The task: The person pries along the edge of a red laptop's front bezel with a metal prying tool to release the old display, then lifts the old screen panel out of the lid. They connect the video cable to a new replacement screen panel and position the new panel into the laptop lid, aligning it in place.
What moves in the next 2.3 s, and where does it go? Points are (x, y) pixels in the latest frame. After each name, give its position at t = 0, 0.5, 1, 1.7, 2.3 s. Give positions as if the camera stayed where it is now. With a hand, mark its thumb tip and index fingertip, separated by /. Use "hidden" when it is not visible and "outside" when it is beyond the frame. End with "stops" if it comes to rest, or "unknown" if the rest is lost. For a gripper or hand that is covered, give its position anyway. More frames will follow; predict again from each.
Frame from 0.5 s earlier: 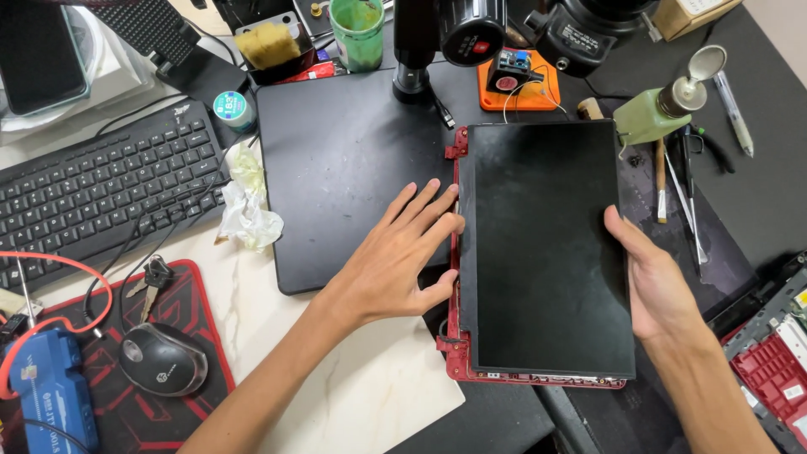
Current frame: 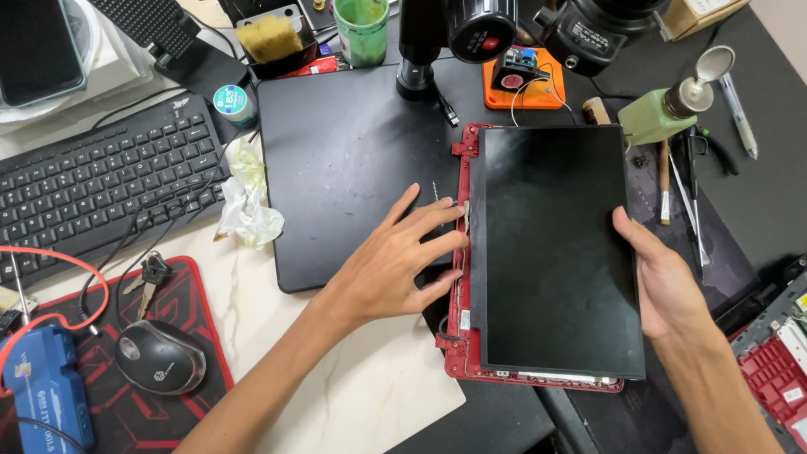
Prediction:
right hand: (621, 214)/(586, 213) (624, 222)/(586, 221) (616, 228)/(589, 212) (607, 228)/(618, 193) (610, 228)/(620, 192)

